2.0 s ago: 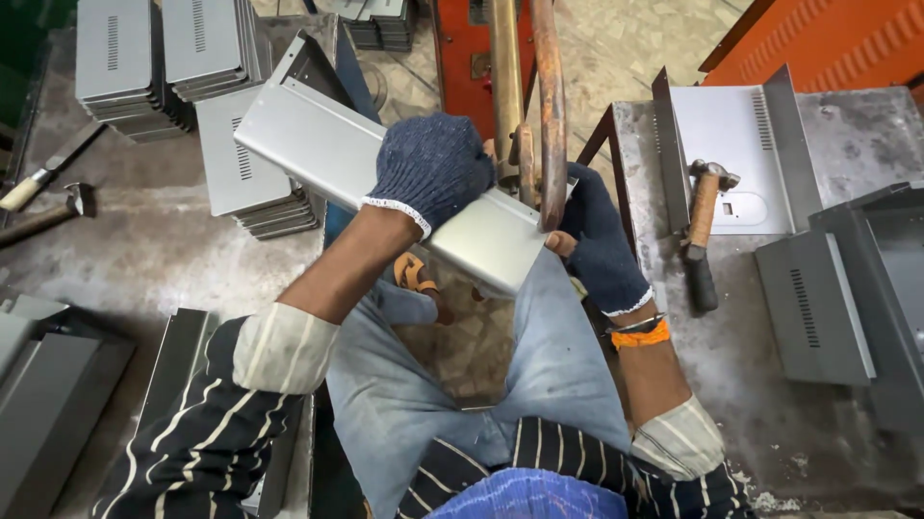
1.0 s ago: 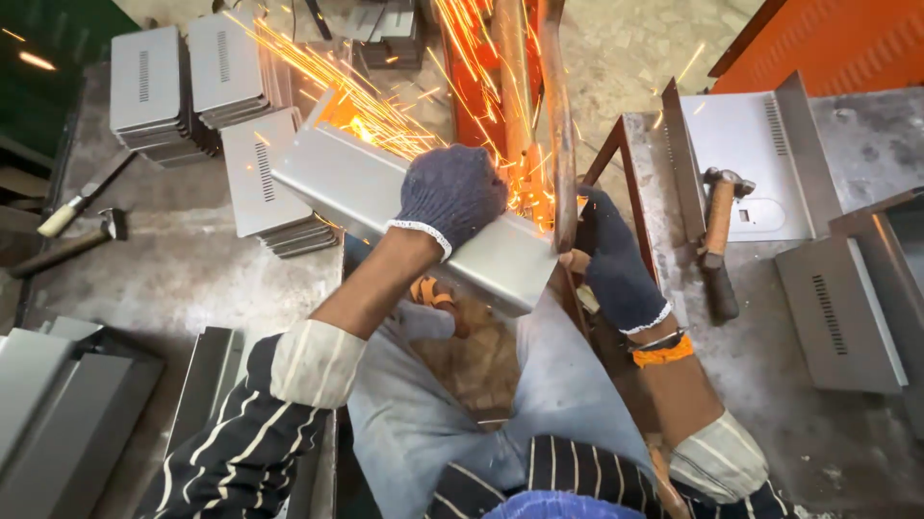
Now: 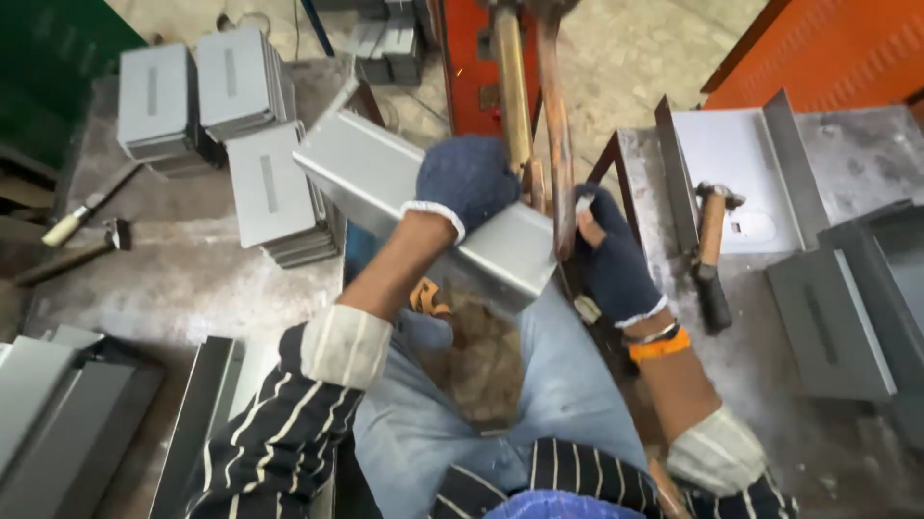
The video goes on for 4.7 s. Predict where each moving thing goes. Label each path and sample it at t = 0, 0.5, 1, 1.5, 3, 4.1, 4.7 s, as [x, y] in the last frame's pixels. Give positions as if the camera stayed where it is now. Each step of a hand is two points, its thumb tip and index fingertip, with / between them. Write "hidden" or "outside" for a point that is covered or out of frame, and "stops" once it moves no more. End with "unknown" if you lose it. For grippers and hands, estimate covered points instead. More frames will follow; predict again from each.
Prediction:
grey sheet-metal enclosure: [419, 202] [471, 280] [878, 398] outside outside outside hidden
metal file with black handle: [707, 283] [707, 283] [707, 283] [707, 283] [570, 335] [568, 358] [580, 325]
left hand: [512, 176]/[496, 174] [545, 232]/[523, 247] outside [767, 372]/[739, 368] [527, 154]/[558, 152] [530, 168]/[554, 168] [525, 126]/[547, 129]
right hand: [582, 208]/[571, 196] [642, 223]/[604, 222] outside outside [557, 287]/[534, 309] [557, 322]/[533, 336] [562, 272]/[543, 295]

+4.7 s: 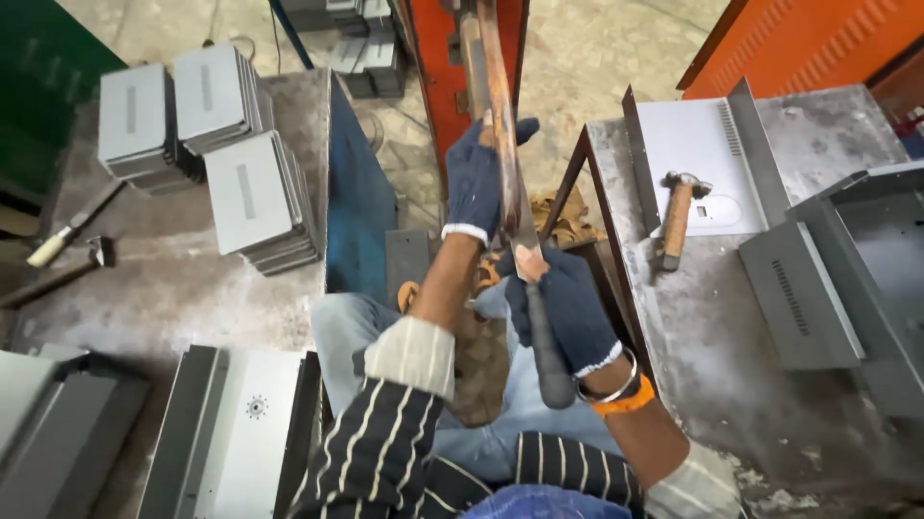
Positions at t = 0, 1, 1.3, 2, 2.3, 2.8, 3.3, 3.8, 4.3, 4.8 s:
metal file with black handle: [534, 296] [646, 243] [646, 276] stops
grey folded enclosure body with holes: [238, 430] [238, 430] [193, 448] [133, 474] hidden [664, 199] [525, 183] [506, 167] [468, 161] [487, 184]
small grey vented panel: [247, 192] [247, 192] [247, 192] [247, 192] [247, 192] [247, 192] [247, 192] [238, 191] [240, 213] [210, 190]
left hand: [486, 117]/[509, 120] [428, 246]/[437, 256] [303, 339]/[270, 335] [303, 383]/[290, 345] [275, 285]/[212, 263] [640, 307]/[631, 288] [479, 286]/[490, 283] [226, 238]/[234, 237] [217, 262]/[242, 253] [245, 243]/[228, 241]
right hand: [523, 252]/[507, 276] [652, 249]/[652, 239] [505, 294]/[502, 285] [308, 369]/[256, 329] [309, 335]/[313, 225] [661, 279]/[651, 284] [536, 277]/[530, 257] [535, 265]/[532, 248] [522, 288]/[519, 267] [532, 276]/[531, 254]

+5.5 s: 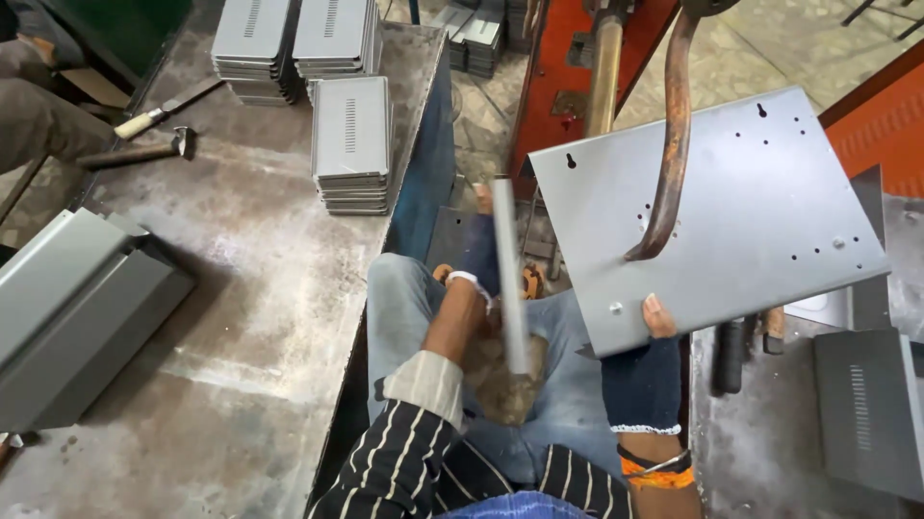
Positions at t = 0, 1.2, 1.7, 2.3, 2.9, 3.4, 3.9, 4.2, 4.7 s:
grey folded enclosure body with holes: [705, 216] [694, 224] [705, 225] [704, 218] [725, 204] [748, 168] stops
small grey vented panel: [510, 277] [549, 259] [556, 252] [597, 264] [622, 238] [629, 181] stops
left hand: [477, 189]/[512, 209] [519, 225]/[513, 205] [573, 290]/[528, 217] [599, 354]/[537, 241] [622, 353]/[553, 221] [626, 302]/[571, 173] [623, 297]/[571, 170] [623, 299]/[574, 170] [624, 299]/[579, 165]
right hand: [657, 306]/[648, 289] [652, 311]/[640, 289] [648, 315]/[643, 292] [623, 342]/[636, 313] [673, 292]/[658, 274] [694, 245]/[679, 222] [692, 248]/[667, 230] [693, 252]/[672, 233] [645, 262]/[679, 239]

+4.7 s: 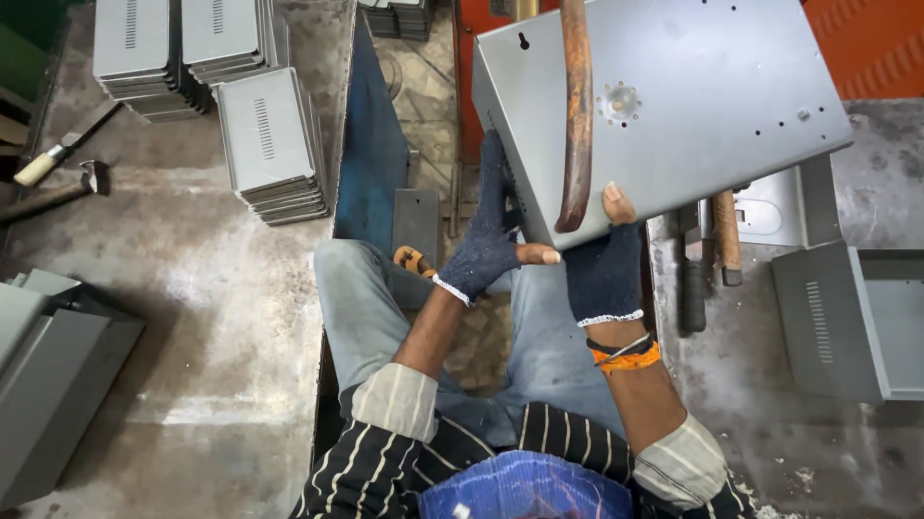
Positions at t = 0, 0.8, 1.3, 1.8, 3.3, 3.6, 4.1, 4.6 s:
grey folded enclosure body with holes: [657, 108] [653, 118] [620, 142] [646, 138] [653, 122] [648, 116] [591, 121] [549, 104]
small grey vented panel: [502, 156] [496, 178] [563, 262] [592, 263] [637, 258] [624, 252] [577, 254] [518, 235]
left hand: [559, 264]/[493, 134] [526, 245]/[480, 159] [474, 206]/[483, 151] [504, 216]/[522, 183] [555, 249]/[542, 202] [536, 245]/[502, 189] [477, 240]/[465, 196] [437, 223]/[427, 197]
right hand: [576, 221]/[606, 191] [612, 210]/[605, 190] [695, 208]/[671, 200] [723, 213]/[696, 187] [751, 178]/[708, 161] [739, 195]/[707, 188] [678, 186]/[655, 184] [630, 172]/[602, 155]

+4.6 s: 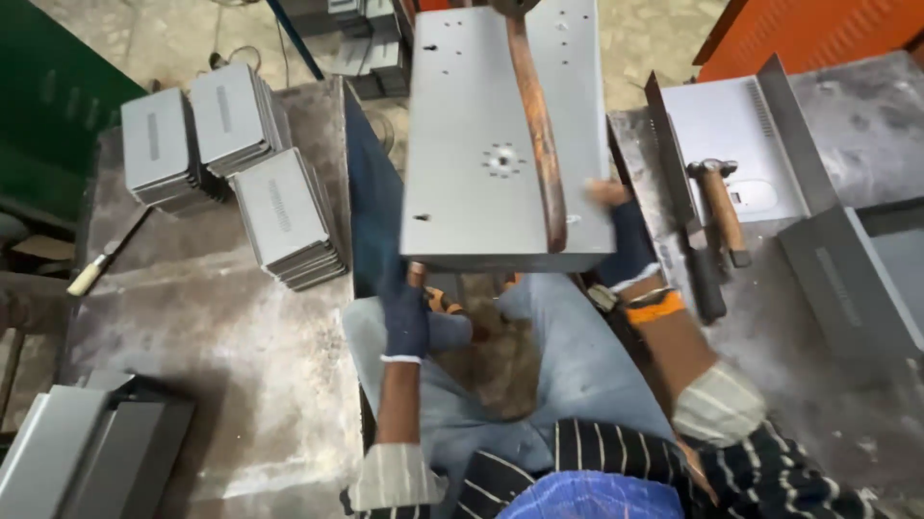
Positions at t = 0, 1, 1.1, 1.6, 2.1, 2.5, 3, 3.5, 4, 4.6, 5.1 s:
grey folded enclosure body with holes: [505, 141] [505, 144] [540, 147] [570, 180] [545, 202] [539, 199] [538, 195] [539, 190] [542, 191] [569, 224] [606, 244]
small grey vented panel: [502, 264] [491, 263] [531, 268] [518, 299] [514, 315] [518, 308] [515, 304] [521, 303] [523, 303] [483, 287] [493, 263]
ball-peen hammer with wooden handle: [722, 206] [722, 206] [722, 206] [722, 206] [710, 206] [648, 306] [600, 363] [629, 339] [631, 336] [704, 205] hidden
left hand: [425, 267]/[413, 245] [405, 242]/[406, 236] [453, 261]/[428, 223] [508, 301]/[487, 271] [508, 311]/[471, 280] [512, 307]/[475, 278] [518, 305]/[480, 280] [516, 304]/[478, 278] [516, 303]/[479, 280] [457, 256]/[425, 223] [506, 263]/[477, 192]
right hand: [591, 188]/[566, 176] [592, 186]/[565, 180] [619, 203]/[583, 187] [593, 246]/[575, 228] [699, 230]/[723, 224] [636, 301]/[638, 293] [583, 355]/[594, 335] [652, 318]/[608, 340] [644, 316]/[638, 357] [715, 180]/[718, 173] [564, 194]/[599, 216]

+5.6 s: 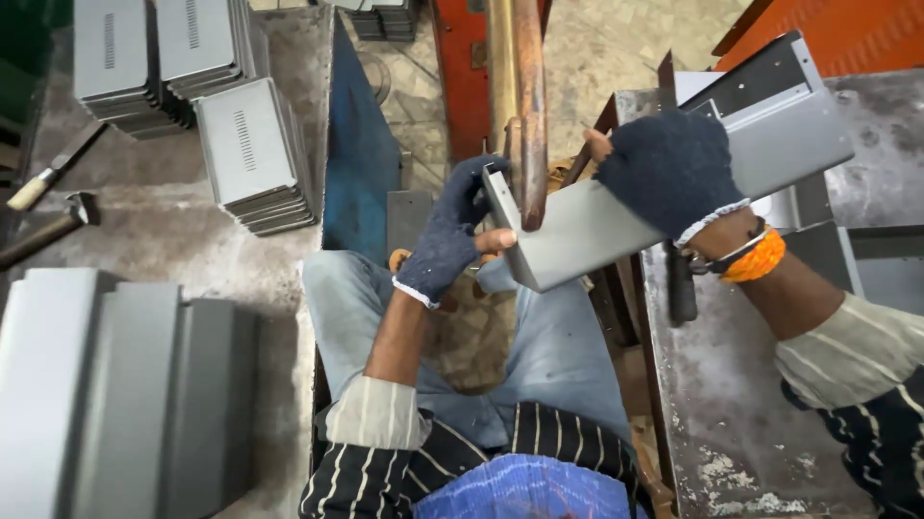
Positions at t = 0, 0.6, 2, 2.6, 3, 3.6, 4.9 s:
grey folded enclosure body with holes: [664, 180] [662, 184] [665, 177] [513, 279] [520, 307] [394, 187] [385, 167]
small grey vented panel: [507, 231] [506, 231] [511, 230] [464, 292] [427, 341] [290, 63] [289, 57]
left hand: [515, 240]/[498, 165] [516, 242]/[499, 168] [473, 181]/[499, 164] [399, 224]/[413, 228] [436, 229]/[425, 277] [485, 159]/[456, 166] [475, 138]/[447, 151]
right hand: [588, 138]/[622, 167] [588, 138]/[627, 166] [585, 139]/[623, 167] [619, 203]/[620, 252] [680, 264]/[655, 234] [553, 254]/[569, 169] [527, 243]/[550, 168]

